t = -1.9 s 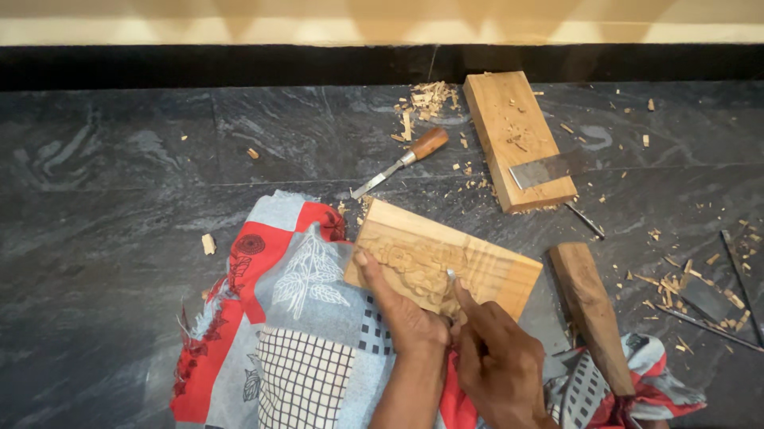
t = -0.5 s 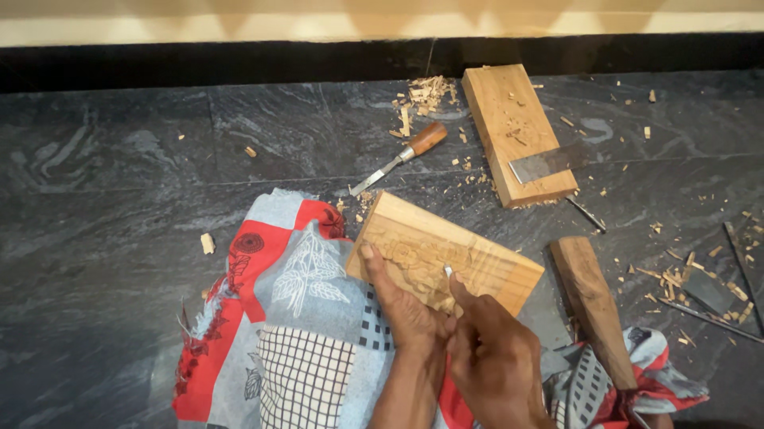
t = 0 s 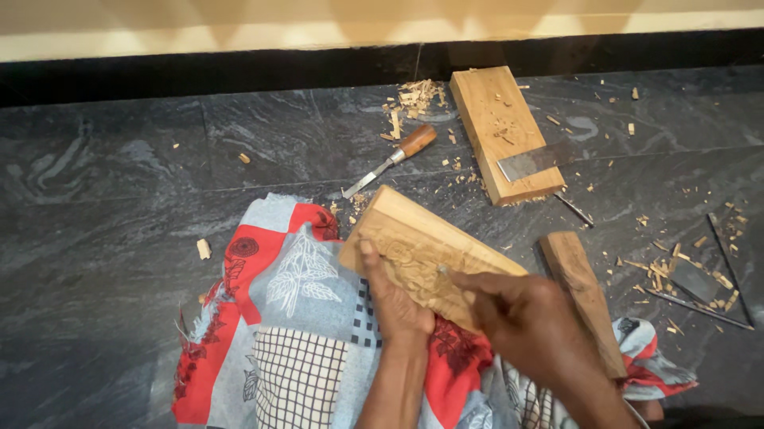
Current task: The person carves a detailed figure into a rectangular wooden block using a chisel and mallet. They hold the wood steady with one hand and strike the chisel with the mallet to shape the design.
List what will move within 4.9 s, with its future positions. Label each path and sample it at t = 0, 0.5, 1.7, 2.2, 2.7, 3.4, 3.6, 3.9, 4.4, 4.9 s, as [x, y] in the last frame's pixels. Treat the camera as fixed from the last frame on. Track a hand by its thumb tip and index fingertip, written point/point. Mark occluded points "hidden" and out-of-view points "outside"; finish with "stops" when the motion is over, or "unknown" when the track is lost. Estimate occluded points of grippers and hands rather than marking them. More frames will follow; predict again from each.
small carving chisel with dull brown handle: [454, 276] [468, 285] [443, 275] [441, 275] [440, 275] [436, 269] [434, 267] [433, 264] [444, 270] [450, 275]
left hand: [362, 250]/[387, 223] [348, 253]/[374, 223] [339, 263]/[371, 231] [339, 263]/[370, 231] [339, 262]/[371, 233] [341, 257]/[377, 231] [342, 257]/[379, 229] [343, 255]/[382, 229] [346, 250]/[378, 219] [349, 244]/[381, 216]
right hand: [472, 301]/[456, 276] [480, 321]/[472, 281] [455, 318]/[447, 273] [455, 319]/[447, 273] [456, 319]/[444, 273] [452, 311]/[440, 267] [451, 309]/[439, 265] [446, 306]/[439, 264] [468, 299]/[444, 270] [477, 309]/[449, 268]

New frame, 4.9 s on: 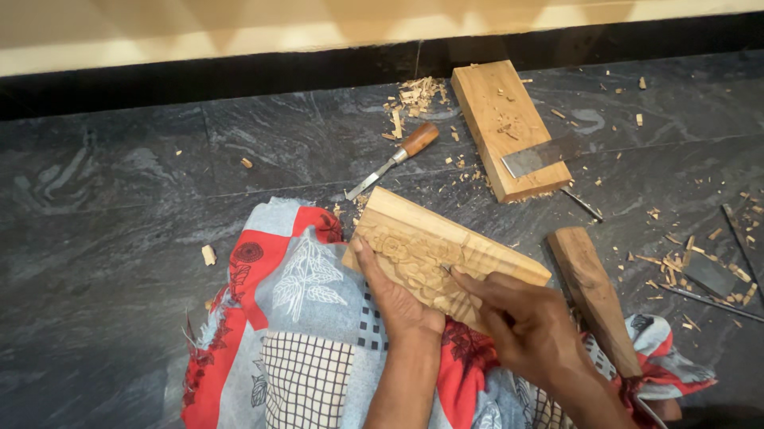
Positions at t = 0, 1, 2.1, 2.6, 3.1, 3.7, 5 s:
small carving chisel with dull brown handle: [456, 275] [449, 271] [451, 272] [448, 269] [444, 261] [445, 261] [453, 270]
right hand: [485, 309]/[455, 268] [469, 305]/[451, 270] [476, 312]/[456, 271] [463, 314]/[453, 271] [461, 304]/[448, 266] [464, 298]/[450, 259] [471, 303]/[457, 266]

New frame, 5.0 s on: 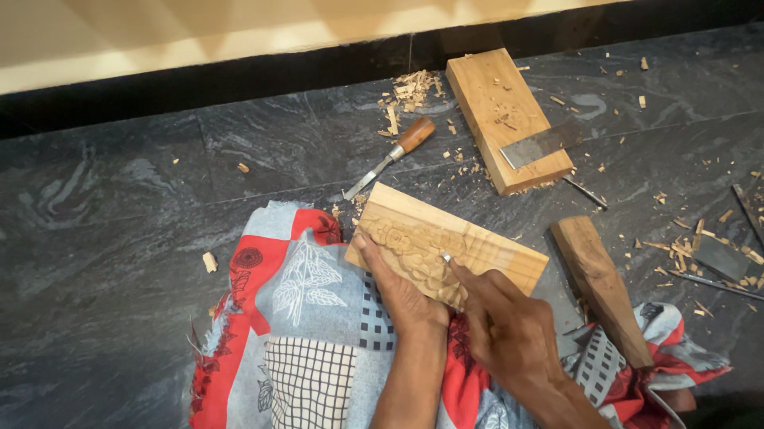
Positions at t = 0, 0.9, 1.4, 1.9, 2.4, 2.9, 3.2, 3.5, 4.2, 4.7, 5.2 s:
small carving chisel with dull brown handle: [452, 266] [453, 263] [451, 264] [455, 261] [455, 251] [468, 267] [461, 264] [456, 264] [455, 263] [452, 261] [463, 271]
left hand: [356, 244]/[384, 213] [359, 243]/[390, 221] [359, 242]/[389, 218] [363, 240]/[392, 221] [375, 233]/[408, 223] [363, 242]/[389, 220] [361, 242]/[382, 220] [360, 241]/[382, 218] [360, 244]/[380, 220] [364, 240]/[394, 223] [367, 237]/[385, 218]
right hand: [472, 298]/[456, 261] [469, 300]/[455, 263] [469, 304]/[456, 265] [460, 302]/[457, 266] [459, 294]/[457, 254] [481, 296]/[474, 264] [478, 298]/[467, 258] [476, 299]/[461, 260] [473, 300]/[461, 264] [466, 299]/[458, 265] [487, 300]/[469, 266]

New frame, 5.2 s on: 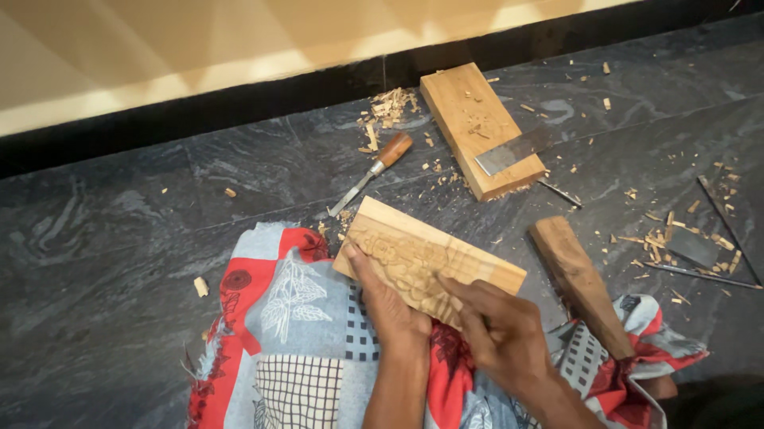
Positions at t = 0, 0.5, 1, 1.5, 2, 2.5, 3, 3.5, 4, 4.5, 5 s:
carved wooden block: [427, 265] [428, 265] [428, 261] [430, 261] [429, 263] [430, 263] [429, 265] [429, 258] [462, 273] [563, 314] [578, 340]
small carving chisel with dull brown handle: [442, 279] [438, 275] [436, 272] [459, 262] [446, 278] [445, 278] [470, 294] [449, 284] [579, 292] outside [699, 343]
left hand: [347, 251]/[368, 230] [344, 252]/[368, 229] [352, 246]/[382, 230] [347, 251]/[371, 230] [349, 249]/[377, 228] [348, 250]/[375, 228] [350, 248]/[375, 227] [345, 259]/[372, 233] [405, 213]/[431, 213] [522, 215]/[544, 232] [549, 265]/[562, 275]
right hand: [467, 306]/[446, 273] [463, 309]/[442, 272] [449, 306]/[440, 274] [471, 291]/[461, 261] [465, 307]/[451, 276] [463, 310]/[450, 277] [489, 322]/[476, 289] [460, 306]/[452, 273] [589, 297]/[577, 266] outside [694, 340]/[653, 327]

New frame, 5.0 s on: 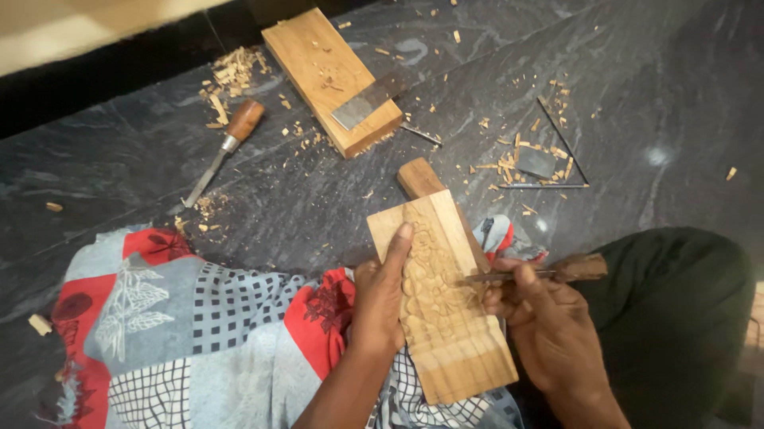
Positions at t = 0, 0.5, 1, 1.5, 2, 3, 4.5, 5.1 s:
small carving chisel with dull brown handle: [532, 274] [518, 277] [527, 276] [529, 282] [523, 281] stops
left hand: [404, 232]/[422, 237] [416, 243]/[421, 243] [412, 244]/[418, 243] [413, 242]/[417, 239] [415, 242]/[420, 240] [420, 242]/[424, 240] stops
right hand: [529, 273]/[500, 268] [495, 288]/[482, 284] [504, 284]/[494, 280] [496, 281]/[497, 281] [487, 281]/[487, 279] [483, 280]/[490, 281] [480, 287]/[488, 288] [485, 278]/[492, 283]

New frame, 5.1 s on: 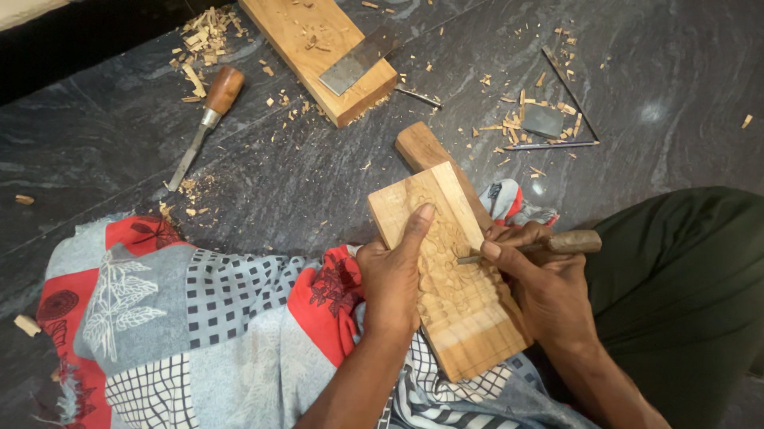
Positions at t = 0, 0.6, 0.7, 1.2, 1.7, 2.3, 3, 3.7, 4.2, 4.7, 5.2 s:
small carving chisel with dull brown handle: [529, 249] [528, 249] [527, 249] [528, 253] [528, 266] [548, 243] [543, 242] [539, 241] [540, 251] [539, 250] [539, 239]
right hand: [492, 248]/[500, 252] [490, 249]/[501, 253] [487, 250]/[501, 254] [481, 255]/[495, 263] [482, 259]/[490, 258] [508, 244]/[511, 248] [502, 246]/[506, 251] [496, 245]/[504, 250] [498, 252]/[502, 255] [497, 254]/[502, 256] [492, 247]/[498, 250]

